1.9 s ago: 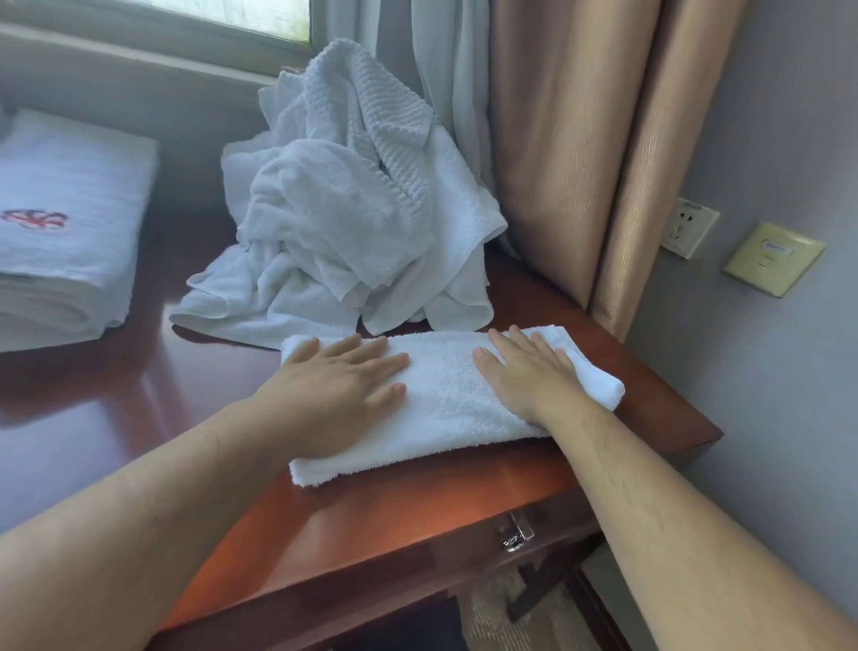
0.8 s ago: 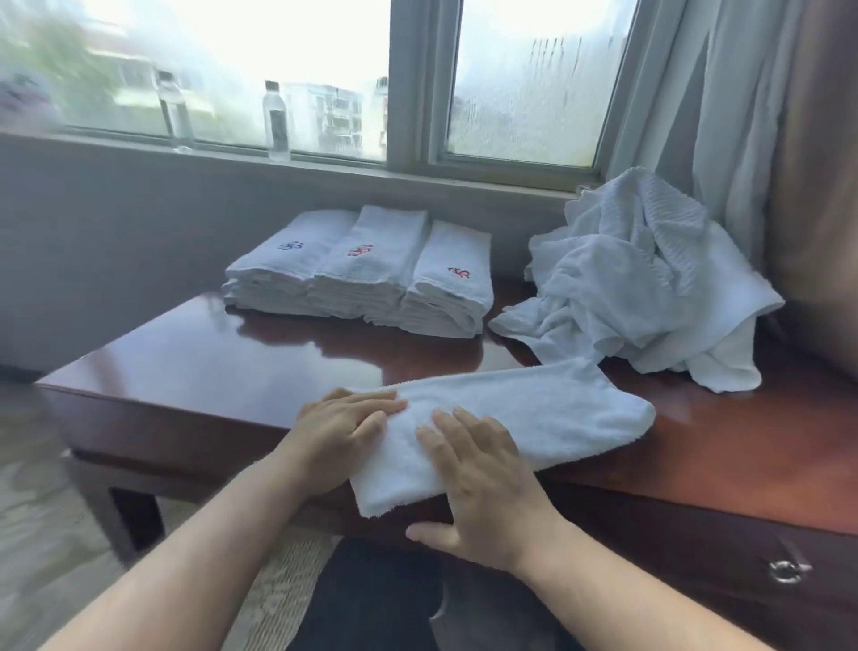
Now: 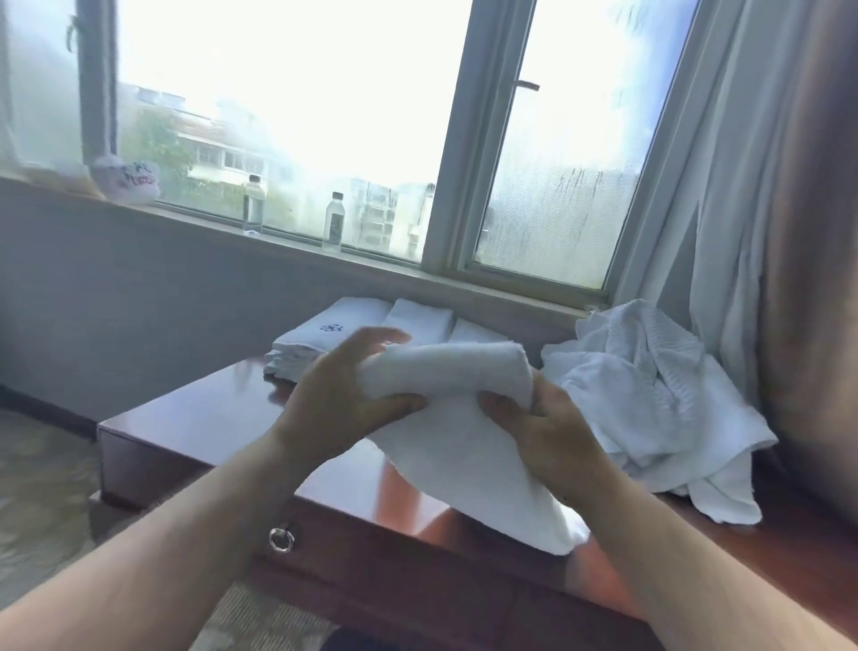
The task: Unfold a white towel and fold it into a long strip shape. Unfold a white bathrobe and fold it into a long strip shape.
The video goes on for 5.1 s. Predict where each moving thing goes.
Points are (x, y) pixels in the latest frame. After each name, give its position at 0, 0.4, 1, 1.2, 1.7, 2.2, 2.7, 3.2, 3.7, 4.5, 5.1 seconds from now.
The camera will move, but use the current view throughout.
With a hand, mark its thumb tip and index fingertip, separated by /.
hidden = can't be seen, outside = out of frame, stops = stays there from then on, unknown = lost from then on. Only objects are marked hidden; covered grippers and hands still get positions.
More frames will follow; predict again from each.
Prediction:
white hand towel with red flower logo: (463, 436) (440, 364) (401, 341) (372, 320) (342, 309) (341, 311) (341, 308) (472, 316) stops
left hand: (422, 405)/(407, 339) (420, 407)/(426, 393) (377, 358)/(381, 369) (352, 323)/(353, 336) (309, 313)/(323, 327) (306, 316)/(308, 320) (340, 319)/(306, 307) (325, 345)/(291, 327) (466, 391)/(449, 369) (580, 416)/(580, 408) (592, 418)/(580, 398)
right hand: (480, 390)/(471, 376) (483, 287)/(475, 285) (438, 270)/(434, 269) (413, 259)/(410, 259) (383, 282)/(377, 293) (377, 299)/(380, 306) (365, 291)/(368, 288) (364, 324)/(369, 328) (515, 392)/(510, 400) (634, 418)/(642, 423) (661, 416)/(647, 430)

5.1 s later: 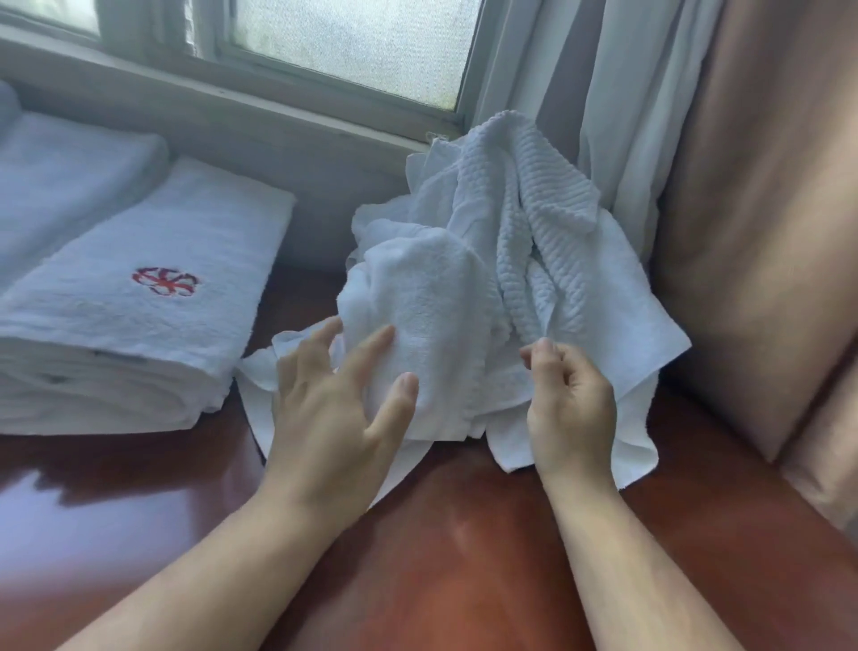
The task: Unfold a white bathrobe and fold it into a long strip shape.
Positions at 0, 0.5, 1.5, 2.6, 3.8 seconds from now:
white waffle-textured towel: (536, 235) (527, 233) (493, 323) (476, 370) (506, 389)
small crumpled plain white towel: (418, 329) (402, 312) (360, 311) (338, 296) (328, 295)
left hand: (413, 377)/(398, 321) (398, 400)/(421, 339) (440, 411)/(482, 393) (373, 337)/(412, 340) (341, 375)/(355, 341)
right hand: (544, 341)/(518, 364) (529, 292)/(560, 286) (492, 334)/(478, 344) (482, 300)/(491, 302) (598, 347)/(608, 316)

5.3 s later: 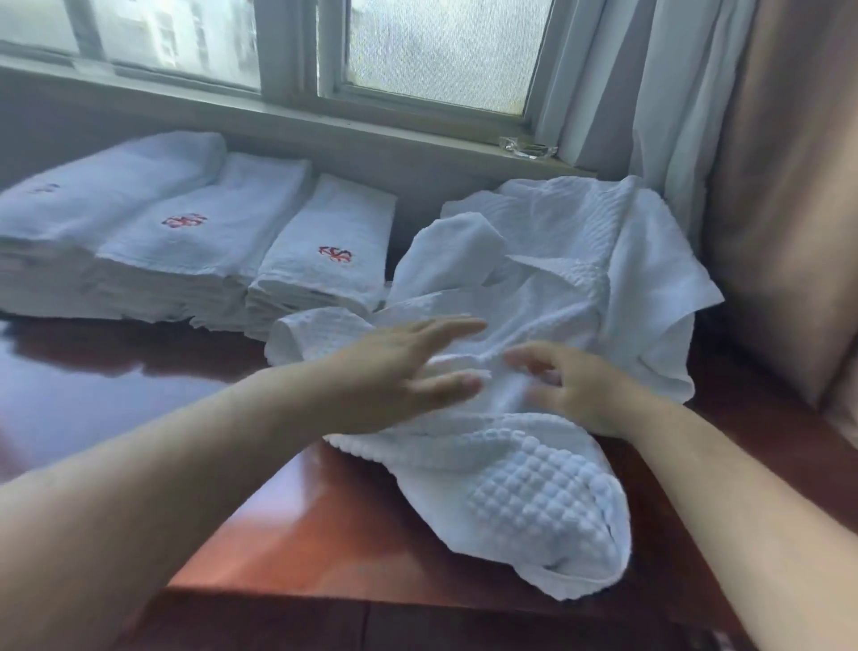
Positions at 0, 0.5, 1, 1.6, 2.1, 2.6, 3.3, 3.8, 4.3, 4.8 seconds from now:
white waffle-textured towel: (489, 416) (473, 384) (418, 469) (389, 498) (353, 513) (366, 499) (351, 495) (371, 503) (392, 506) (400, 512)
left hand: (481, 382)/(482, 314) (358, 372)/(370, 350) (394, 435)/(360, 435) (295, 520)/(336, 407) (307, 381)/(309, 375) (287, 406)/(239, 368) (443, 412)/(452, 381) (492, 437)/(483, 381) (485, 435)/(480, 385) (490, 443)/(482, 391)
right hand: (523, 394)/(500, 367) (595, 289)/(589, 315) (419, 393)/(447, 419) (423, 413)/(425, 410) (347, 448)/(354, 435) (427, 392)/(452, 402) (553, 354)/(554, 348) (591, 423)/(573, 404) (687, 272)/(647, 308) (691, 361)/(617, 368)

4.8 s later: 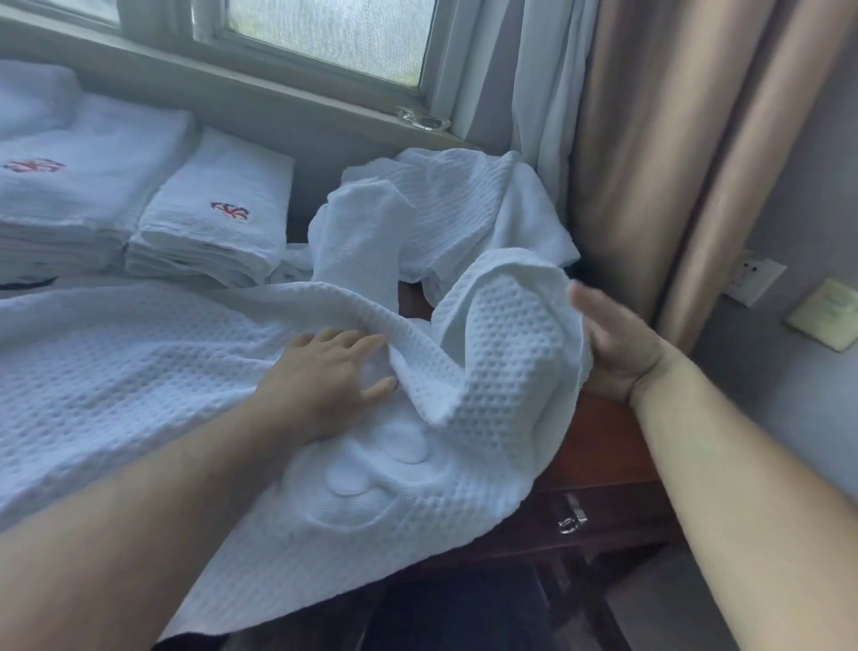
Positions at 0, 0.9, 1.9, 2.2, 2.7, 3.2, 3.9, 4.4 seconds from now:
white waffle-textured towel: (315, 443) (317, 447) (335, 456) (325, 465) (330, 450) (355, 445) (365, 433) (362, 447)
left hand: (395, 376)/(387, 338) (392, 372)/(387, 335) (378, 367)/(377, 341) (389, 382)/(384, 371) (397, 351)/(389, 352) (418, 330)/(411, 304) (396, 312)/(411, 330) (407, 347)/(418, 338)
right hand: (542, 286)/(494, 301) (537, 318)/(532, 336) (558, 345)/(575, 334) (467, 358)/(484, 367) (489, 334)/(496, 342) (477, 298)/(498, 334) (535, 338)/(529, 328) (526, 321)/(527, 316)

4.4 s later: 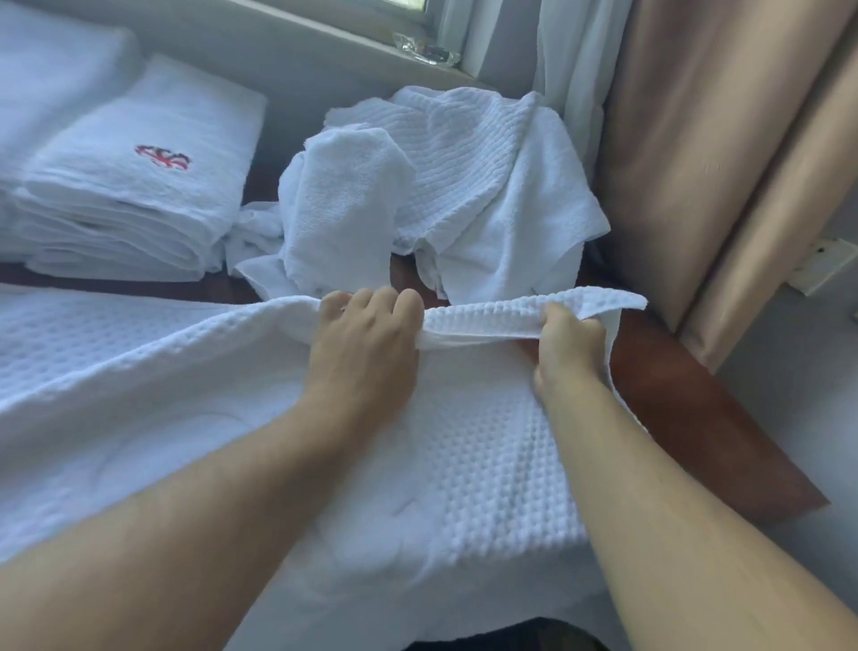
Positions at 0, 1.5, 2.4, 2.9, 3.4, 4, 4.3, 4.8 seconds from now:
white waffle-textured towel: (328, 463) (337, 496) (354, 533) (360, 538) (349, 534) (245, 503) (217, 509) (231, 512)
left hand: (388, 342)/(402, 330) (454, 433)/(449, 439) (469, 480)/(503, 481) (501, 517)/(498, 516) (488, 492)/(490, 466) (171, 392)/(154, 352) (153, 376)/(184, 337) outside
right hand: (540, 312)/(540, 304) (627, 363)/(619, 399) (700, 437)/(700, 473) (698, 458)/(713, 464) (513, 394)/(505, 377) (290, 346)/(303, 358) (237, 366)/(272, 314) (158, 416)/(200, 358)

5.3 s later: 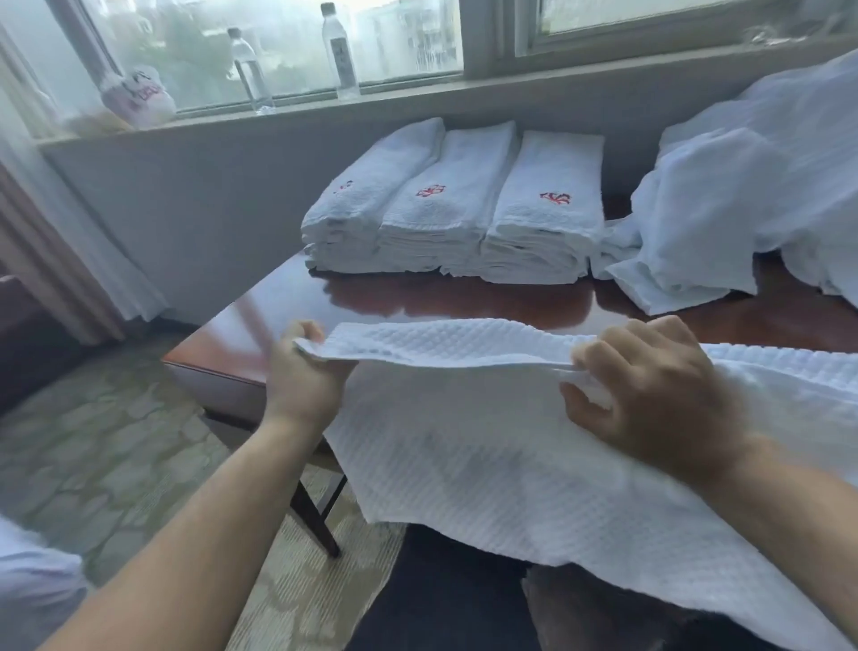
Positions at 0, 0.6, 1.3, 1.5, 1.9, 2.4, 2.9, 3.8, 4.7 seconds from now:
white waffle-textured towel: (570, 456) (567, 456) (582, 459) (573, 435) (587, 408) (557, 410) (563, 408) (661, 433) (703, 444)
left hand: (366, 347)/(327, 345) (351, 334)/(322, 355) (384, 332)/(339, 317) (388, 311)/(359, 288) (374, 287)/(369, 263) (383, 298)/(368, 277) (468, 330)/(463, 304) outside outside
right hand: (576, 366)/(594, 363) (554, 397)/(565, 393) (578, 365)/(579, 361) (577, 338)/(582, 340) (574, 329)/(581, 317) (543, 360)/(552, 310) (583, 357)/(598, 319) outside outside

